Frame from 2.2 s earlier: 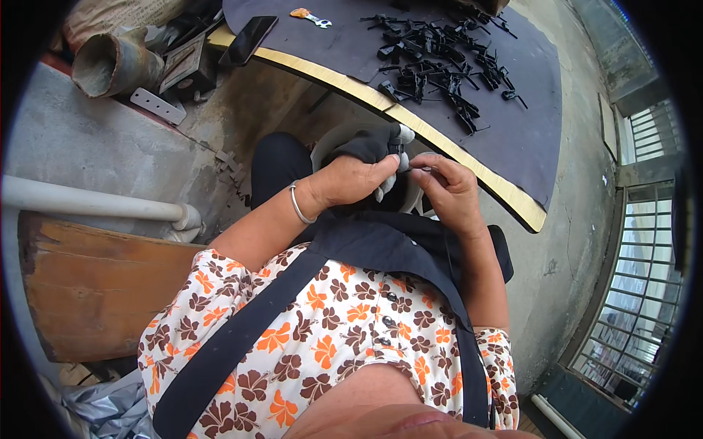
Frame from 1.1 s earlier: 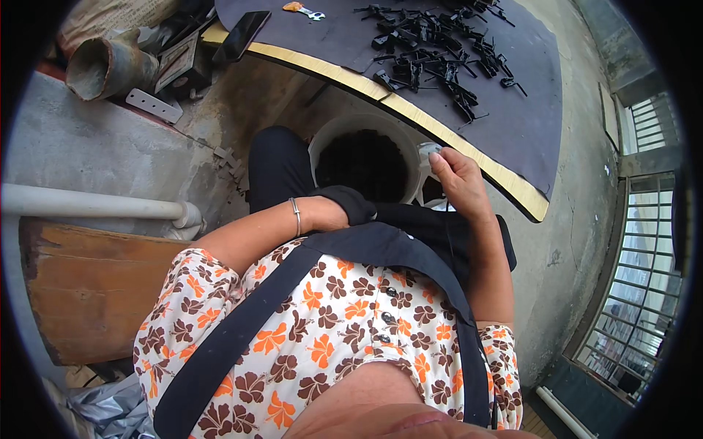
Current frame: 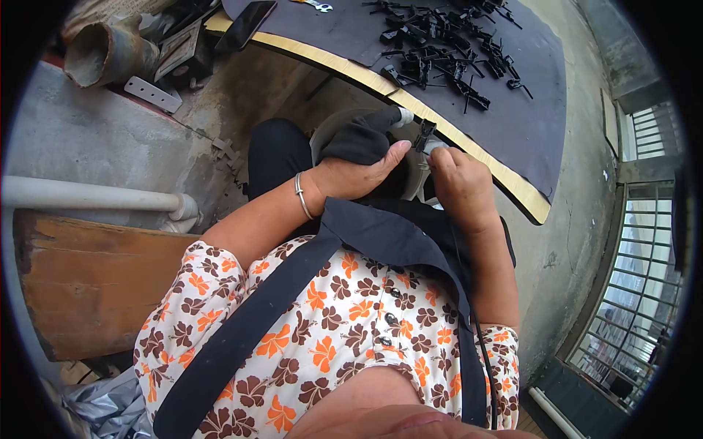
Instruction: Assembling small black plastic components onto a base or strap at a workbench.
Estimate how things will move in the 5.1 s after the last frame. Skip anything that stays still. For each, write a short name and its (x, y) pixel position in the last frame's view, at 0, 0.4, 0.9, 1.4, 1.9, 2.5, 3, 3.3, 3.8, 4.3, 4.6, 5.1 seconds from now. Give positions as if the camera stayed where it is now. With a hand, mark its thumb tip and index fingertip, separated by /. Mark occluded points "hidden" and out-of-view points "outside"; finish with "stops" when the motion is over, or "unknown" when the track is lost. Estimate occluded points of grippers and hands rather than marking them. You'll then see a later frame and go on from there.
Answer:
small black plastic part with stems: (425, 133) (419, 153) (419, 143) (417, 141) (402, 125) (406, 137) hidden hidden hidden hidden hidden hidden
small black plastic part with stems: (391, 75) (391, 75) (391, 75) (391, 75) (391, 75) (391, 75) (391, 75) (396, 78) (400, 102) (404, 113) (405, 121) (405, 119)
left hand: (405, 145)/(405, 120) (415, 157)/(416, 149) (412, 152)/(415, 141) (414, 151)/(420, 131) (404, 139)/(415, 126) (400, 148)/(410, 135) (383, 138)/(384, 117) (378, 119)/(379, 109) (391, 102)/(398, 103) (403, 124)/(408, 120) (407, 135)/(412, 127) (401, 138)/(405, 123)
right hand: (436, 161)/(441, 161) (417, 168)/(420, 163) (423, 149)/(426, 163) (418, 141)/(413, 162) (426, 151)/(426, 148) (411, 144)/(416, 162) (418, 108)/(426, 108) (412, 95)/(412, 85) (397, 134)/(400, 123) (387, 150)/(408, 142) (413, 119)/(424, 130) (405, 125)/(401, 142)

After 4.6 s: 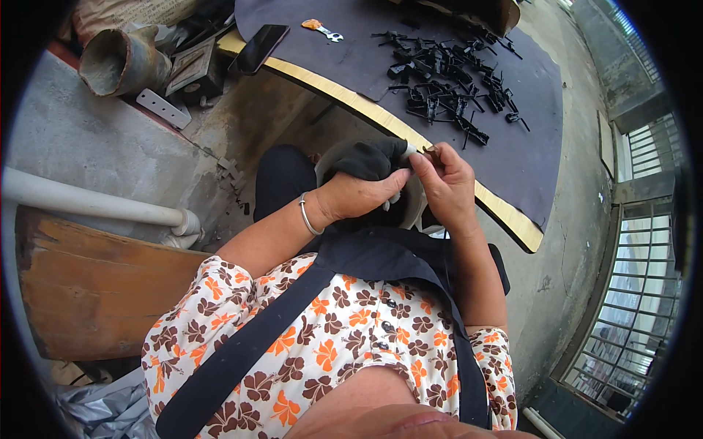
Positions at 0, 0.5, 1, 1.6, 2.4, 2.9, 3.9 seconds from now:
small black plastic part with stems: (409, 160) (408, 158) (398, 151) (403, 157) (410, 147) (414, 156) (411, 161)
left hand: (409, 172)/(414, 163) (403, 173)/(407, 160) (401, 159)/(408, 153) (400, 177)/(406, 165) (407, 149)/(408, 132) (409, 165)/(413, 156) (407, 169)/(414, 158)
right hand: (416, 156)/(425, 166) (408, 161)/(403, 176) (417, 177)/(417, 171) (404, 166)/(403, 179) (418, 171)/(416, 168) (415, 163)/(415, 175) (416, 174)/(418, 178)

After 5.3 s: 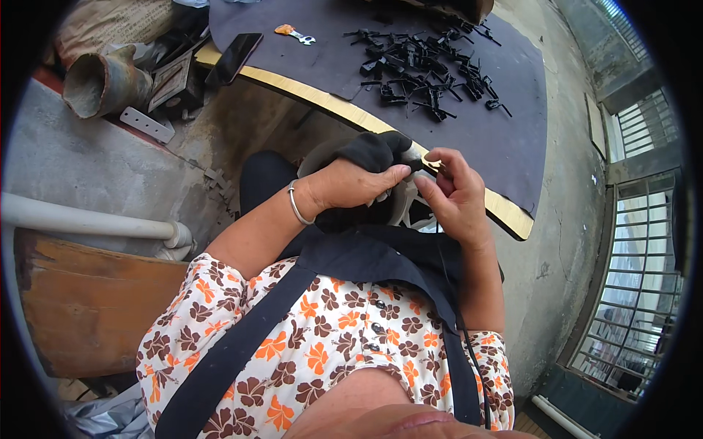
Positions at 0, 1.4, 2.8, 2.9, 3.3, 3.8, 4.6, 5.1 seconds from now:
small black plastic part with stems: (417, 165) (394, 151) hidden hidden hidden hidden hidden hidden
small black plastic part with stems: (438, 114) (438, 114) (440, 116) (434, 117) (410, 152) (403, 146) (400, 150) (394, 155)
left hand: (410, 173)/(413, 162) (394, 160)/(401, 140) (385, 154)/(386, 138) (395, 142)/(393, 126) (405, 159)/(409, 145) (400, 158)/(401, 149) (393, 157)/(403, 141) (394, 171)/(395, 166)
right hand: (414, 186)/(424, 169) (410, 164)/(412, 164) (448, 125)/(451, 120) (438, 137)/(441, 130) (415, 146)/(419, 154) (405, 149)/(396, 163) (408, 160)/(411, 158) (394, 160)/(390, 176)

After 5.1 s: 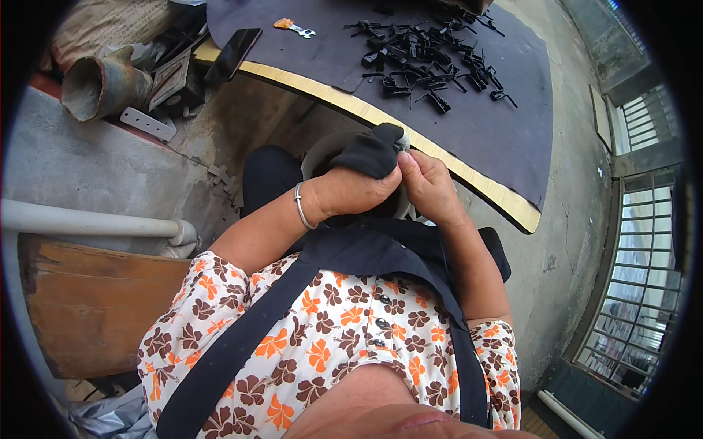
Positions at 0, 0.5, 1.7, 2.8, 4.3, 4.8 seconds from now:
small black plastic part with stems: (438, 102) (443, 116) (405, 145) (389, 143) hidden hidden
small black plastic part with stems: hidden hidden hidden hidden (391, 127) (396, 141)
left hand: (398, 165)/(400, 159) (386, 144)/(393, 128) (402, 157)/(404, 145) (393, 160)/(397, 149) (368, 123)/(374, 101) (390, 147)/(394, 134)
right hand: (398, 154)/(394, 170) (443, 123)/(455, 118) (405, 148)/(400, 161) (396, 152)/(394, 164) (401, 133)/(406, 117) (385, 159)/(400, 158)

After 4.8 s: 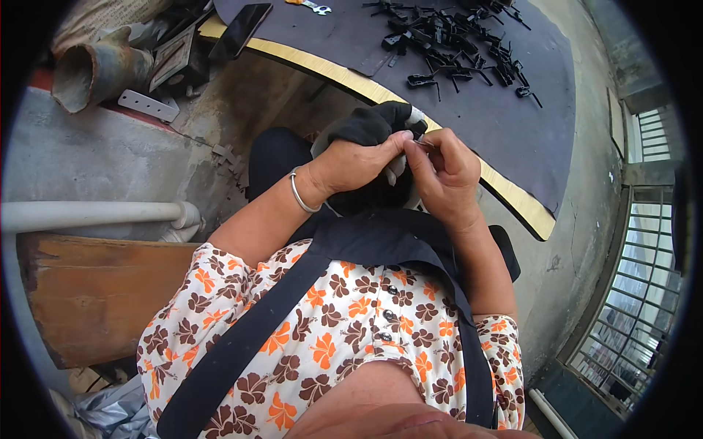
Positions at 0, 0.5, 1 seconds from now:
right hand: (404, 149)/(420, 149) (416, 138)/(419, 155) (424, 134)/(411, 153)

